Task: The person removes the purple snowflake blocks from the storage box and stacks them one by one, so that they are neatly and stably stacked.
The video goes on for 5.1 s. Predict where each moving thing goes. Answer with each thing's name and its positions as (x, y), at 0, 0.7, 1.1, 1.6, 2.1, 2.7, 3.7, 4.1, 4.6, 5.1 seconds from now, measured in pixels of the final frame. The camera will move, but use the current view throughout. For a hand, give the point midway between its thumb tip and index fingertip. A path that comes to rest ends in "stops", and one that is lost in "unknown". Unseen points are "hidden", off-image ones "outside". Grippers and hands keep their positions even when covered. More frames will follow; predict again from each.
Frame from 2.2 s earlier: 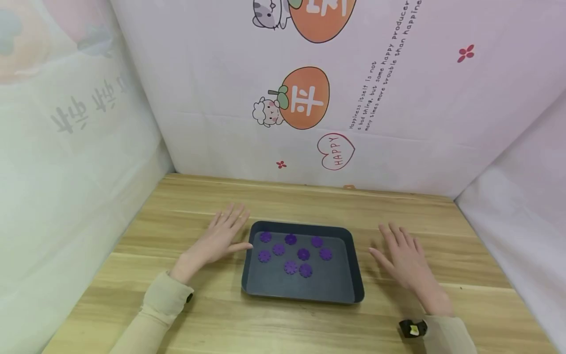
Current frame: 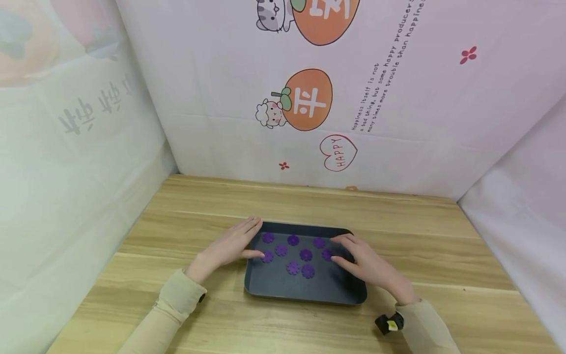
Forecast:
purple snowflake block: (327, 255) (327, 255) (327, 255) (327, 254) (327, 255) (327, 256) (337, 252) (347, 247) (357, 247) (370, 251)
right hand: (337, 250) (334, 255) (335, 255) (334, 256) (335, 256) (336, 258) (345, 253) (355, 249) (366, 251) (378, 254)

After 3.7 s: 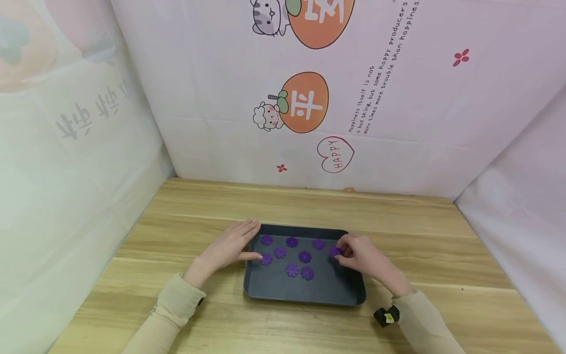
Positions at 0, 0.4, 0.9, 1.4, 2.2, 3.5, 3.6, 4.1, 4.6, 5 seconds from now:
purple snowflake block: (335, 253) (345, 248) (355, 248) (368, 251) (382, 257) (386, 259) stops
right hand: (343, 254) (353, 250) (364, 251) (376, 255) (390, 261) (394, 263) (393, 263) (393, 259) (381, 250) (370, 251)

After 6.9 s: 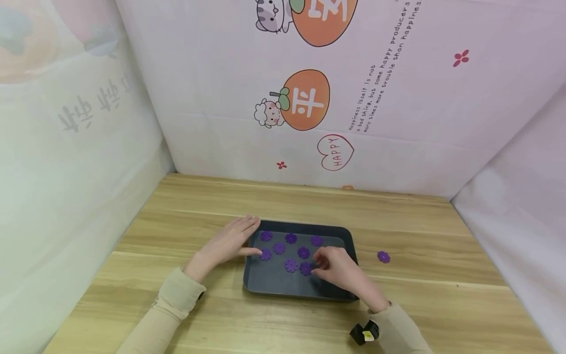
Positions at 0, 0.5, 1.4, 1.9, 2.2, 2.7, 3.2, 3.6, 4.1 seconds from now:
purple snowflake block: (306, 268) (306, 268) (305, 268) (306, 268) (306, 268) (306, 268) (315, 263) (328, 257) (342, 252)
right hand: (318, 267) (316, 270) (313, 271) (314, 271) (314, 271) (315, 272) (322, 267) (335, 259) (351, 256)

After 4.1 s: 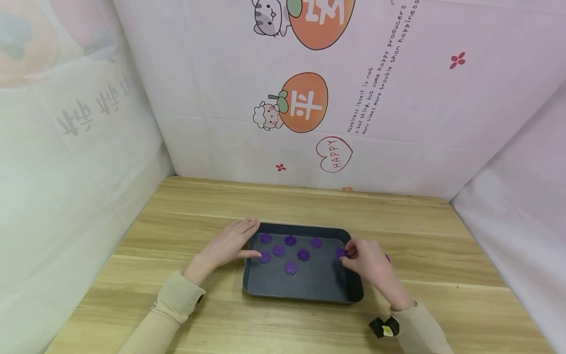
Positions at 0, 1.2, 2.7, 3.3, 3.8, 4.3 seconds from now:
purple snowflake block: (341, 254) (369, 253) (384, 256) (382, 256) (381, 256) hidden
right hand: (350, 257) (377, 258) (392, 260) (391, 260) (389, 258) (378, 250)

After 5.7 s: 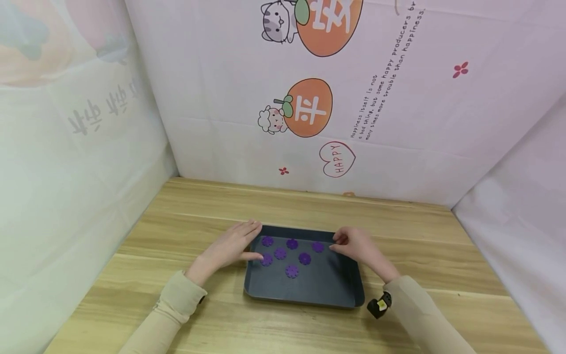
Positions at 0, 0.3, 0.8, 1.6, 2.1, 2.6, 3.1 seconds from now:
right hand: (338, 245) (333, 246) (328, 250) (325, 250) (324, 249) (325, 248) (328, 253)

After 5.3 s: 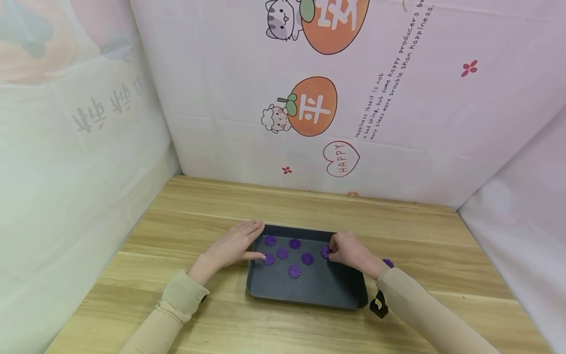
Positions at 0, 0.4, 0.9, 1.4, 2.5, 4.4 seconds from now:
purple snowflake block: (326, 252) (333, 246) (347, 245) (363, 247) (387, 261) (387, 265)
right hand: (336, 254) (343, 249) (356, 248) (373, 251) (398, 265) (389, 256)

